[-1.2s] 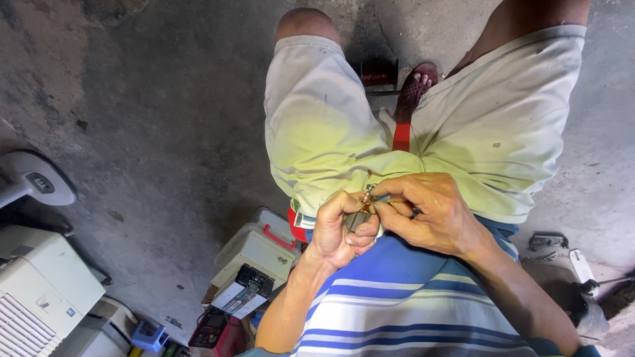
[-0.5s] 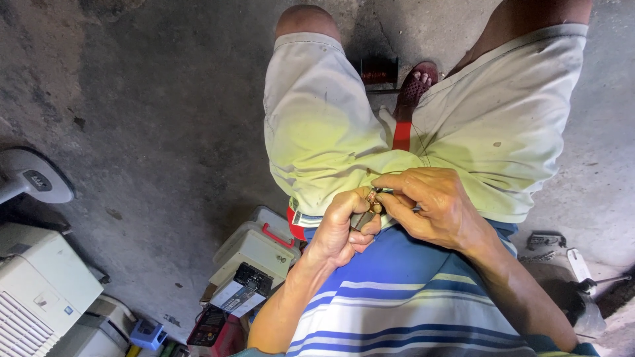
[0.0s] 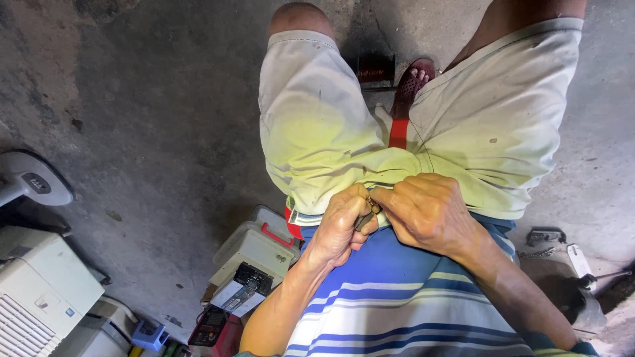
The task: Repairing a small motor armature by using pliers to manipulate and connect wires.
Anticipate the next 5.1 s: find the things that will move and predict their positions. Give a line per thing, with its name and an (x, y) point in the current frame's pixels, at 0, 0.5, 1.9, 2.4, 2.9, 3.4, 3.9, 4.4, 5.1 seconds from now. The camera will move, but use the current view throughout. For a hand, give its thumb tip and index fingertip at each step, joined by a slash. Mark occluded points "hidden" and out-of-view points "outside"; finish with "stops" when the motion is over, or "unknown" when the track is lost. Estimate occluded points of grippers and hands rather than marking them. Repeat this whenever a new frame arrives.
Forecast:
small motor armature with copper windings: (368, 211) (372, 205) (367, 190) (361, 188) (357, 190) (354, 191) (355, 196) (353, 202) (362, 227)
left hand: (369, 207)/(372, 207) (371, 204)/(371, 207) (366, 196)/(369, 180) (366, 197)/(362, 182) (360, 198)/(359, 183) (347, 194)/(353, 178) (346, 198)/(358, 182) (349, 202)/(356, 187) (361, 235)/(360, 210)
right hand: (382, 196)/(374, 197) (385, 198)/(372, 190) (382, 189)/(377, 188) (379, 194)/(364, 183) (375, 196)/(357, 189) (381, 196)/(358, 186) (380, 198)/(360, 194) (375, 208)/(365, 205) (379, 235)/(375, 235)

